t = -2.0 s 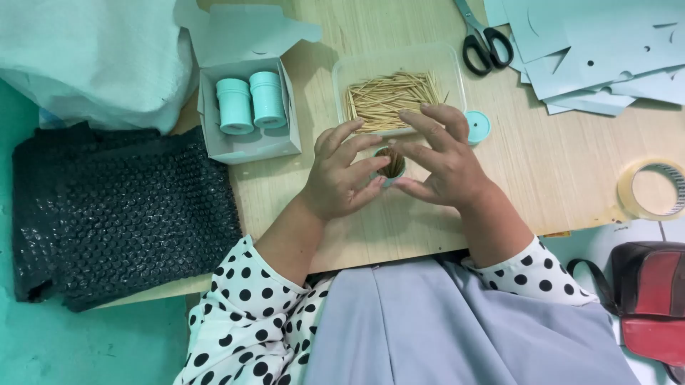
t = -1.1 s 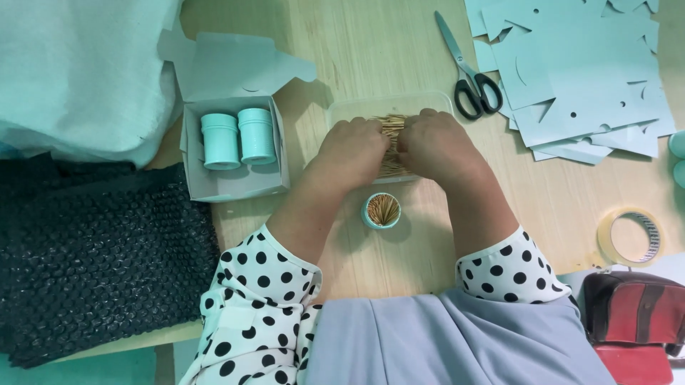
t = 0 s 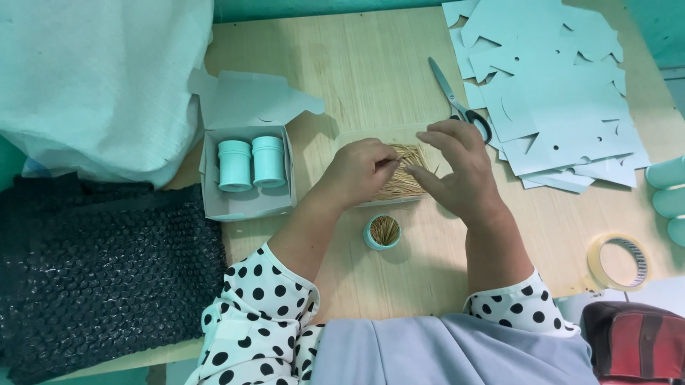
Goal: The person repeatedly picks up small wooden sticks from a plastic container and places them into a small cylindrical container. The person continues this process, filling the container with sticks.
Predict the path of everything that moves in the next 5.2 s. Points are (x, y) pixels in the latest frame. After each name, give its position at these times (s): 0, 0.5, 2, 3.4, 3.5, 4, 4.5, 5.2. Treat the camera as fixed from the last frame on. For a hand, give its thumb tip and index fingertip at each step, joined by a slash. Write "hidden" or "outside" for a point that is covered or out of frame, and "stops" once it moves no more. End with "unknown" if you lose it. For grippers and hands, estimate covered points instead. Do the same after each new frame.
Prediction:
small bunch of wooden toothpicks: (394, 160) (402, 154) (390, 228) hidden hidden hidden hidden hidden
left hand: (395, 162)/(400, 162) (401, 164)/(406, 159) (374, 234)/(387, 231) (363, 229)/(381, 223) (365, 229)/(381, 222) (369, 230)/(379, 224) (383, 171)/(382, 174) (388, 173)/(377, 175)
right hand: (410, 166)/(419, 132) (388, 186)/(401, 141) (392, 225)/(394, 224) (388, 243)/(389, 213) (384, 251)/(389, 218) (385, 252)/(386, 215) (401, 171)/(399, 163) (401, 176)/(410, 174)

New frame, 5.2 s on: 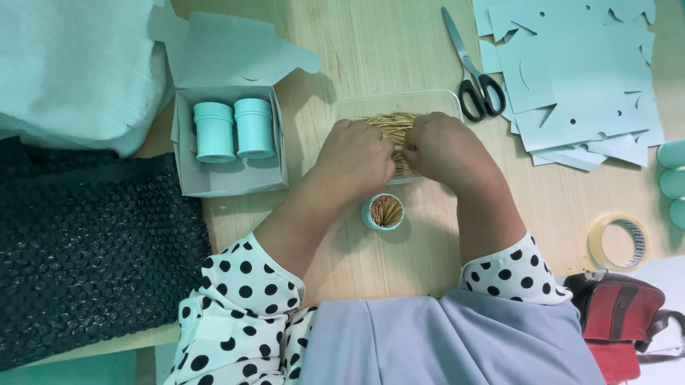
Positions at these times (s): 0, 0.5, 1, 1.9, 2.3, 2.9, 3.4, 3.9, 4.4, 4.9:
small bunch of wooden toothpicks: hidden hidden (433, 151) (403, 138) (405, 140) (402, 138) (384, 128) (393, 145) (409, 154) (422, 172)
left hand: (394, 154)/(380, 155) (386, 150)/(386, 143) (386, 152)/(378, 156) (407, 151)/(415, 142) (408, 146)/(412, 139) (406, 143)/(403, 137) (382, 122)/(384, 122) (396, 138)/(407, 137) (414, 163)/(427, 160) (420, 183)/(433, 185)
right hand: (406, 156)/(416, 153) (407, 153)/(414, 150) (419, 152)/(419, 145) (415, 141)/(412, 137) (416, 138)/(413, 128) (411, 142)/(409, 138) (415, 137)/(411, 131) (396, 168)/(421, 112) (394, 179)/(410, 124) (392, 190)/(414, 151)

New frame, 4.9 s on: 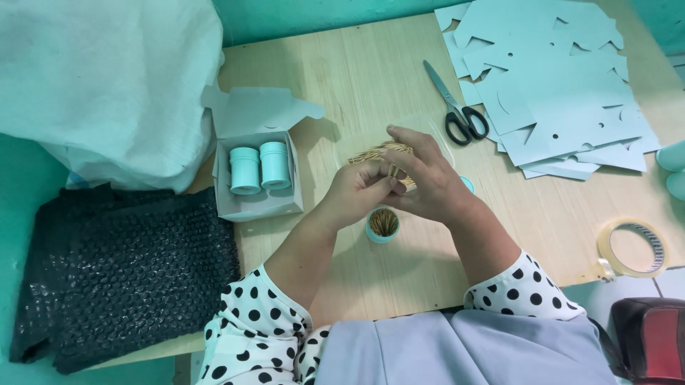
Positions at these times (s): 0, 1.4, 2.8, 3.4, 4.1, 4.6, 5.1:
small bunch of wooden toothpicks: (393, 171) (390, 273) hidden hidden hidden hidden hidden
left hand: (394, 181)/(404, 181) (396, 281)/(399, 281) (339, 214)/(363, 211) (344, 211)/(363, 211) (347, 204)/(365, 204) (360, 161)/(361, 170) (361, 169)/(362, 176)
right hand: (373, 190)/(377, 151) (394, 278)/(388, 268) (384, 213)/(379, 209) (374, 235)/(374, 206) (388, 223)/(386, 197) (390, 168)/(389, 158) (390, 174)/(393, 168)

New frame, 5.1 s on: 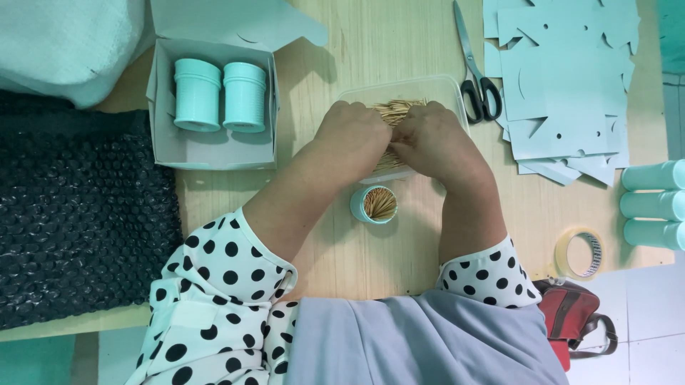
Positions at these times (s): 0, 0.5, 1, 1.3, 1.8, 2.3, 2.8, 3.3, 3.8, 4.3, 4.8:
small bunch of wooden toothpicks: hidden hidden hidden (413, 117) (419, 121) (420, 121) (426, 133) (415, 184) (384, 214) hidden hidden
left hand: (363, 138)/(363, 148) (369, 135)/(366, 144) (382, 127)/(375, 138) (406, 126)/(411, 134) (414, 135)/(425, 142) (415, 134)/(430, 132) (420, 143)/(430, 149) (389, 179)/(415, 183) (361, 200)/(383, 206) (360, 196)/(377, 207) (366, 199)/(378, 211)
right hand: (391, 149)/(394, 142) (394, 142)/(397, 136) (400, 132)/(405, 107) (390, 157)/(440, 83) (378, 157)/(429, 108) (381, 162)/(446, 102) (434, 126)/(433, 117) (426, 179)/(426, 175) (392, 208)/(392, 204) (387, 204)/(386, 199) (375, 230)/(381, 194)

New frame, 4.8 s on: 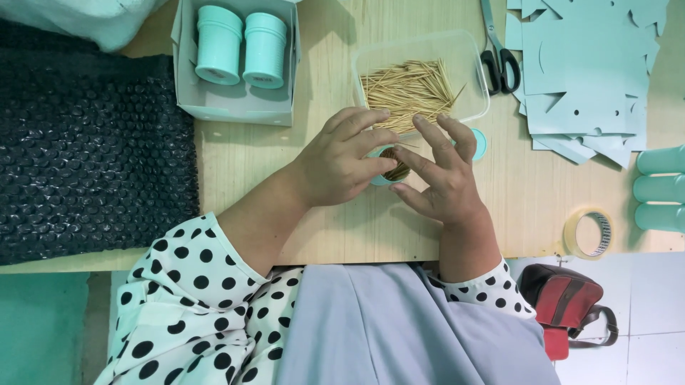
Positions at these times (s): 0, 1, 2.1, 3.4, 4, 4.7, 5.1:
small bunch of wooden toothpicks: hidden hidden hidden (428, 65) (445, 84) (438, 92) (437, 107)
left hand: (382, 151)/(393, 165) (390, 105)/(403, 118) (384, 52)/(396, 56) (430, 75)/(437, 74) (433, 97)/(436, 98) (435, 105)/(437, 105) (439, 113)/(439, 112)
right hand: (388, 185)/(396, 150) (418, 123)/(417, 107) (406, 97)/(412, 94) (420, 95)/(421, 98) (399, 134)/(459, 67) (400, 128)/(462, 75) (397, 136)/(461, 87)

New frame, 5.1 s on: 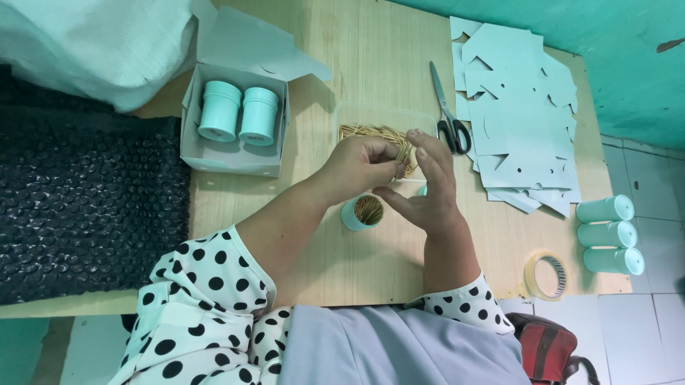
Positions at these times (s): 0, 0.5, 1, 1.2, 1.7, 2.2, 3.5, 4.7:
small bunch of wooden toothpicks: (402, 163) (399, 202) (380, 210) (374, 213) hidden hidden hidden hidden
single wooden toothpick: hidden hidden (381, 254) (381, 254) (381, 254) hidden (382, 208) hidden
left hand: (404, 168)/(405, 167) (397, 210)/(404, 208) (367, 211)/(381, 209) (359, 208)/(373, 208) (338, 199)/(362, 201) (353, 212)/(375, 214) (360, 203)/(365, 204) (362, 144)/(368, 155)
right hand: (372, 186)/(418, 147) (401, 201)/(401, 195) (383, 208)/(385, 202) (377, 207)/(380, 203) (372, 208)/(372, 201) (375, 254)/(377, 249) (392, 204)/(393, 201) (392, 159)/(392, 155)

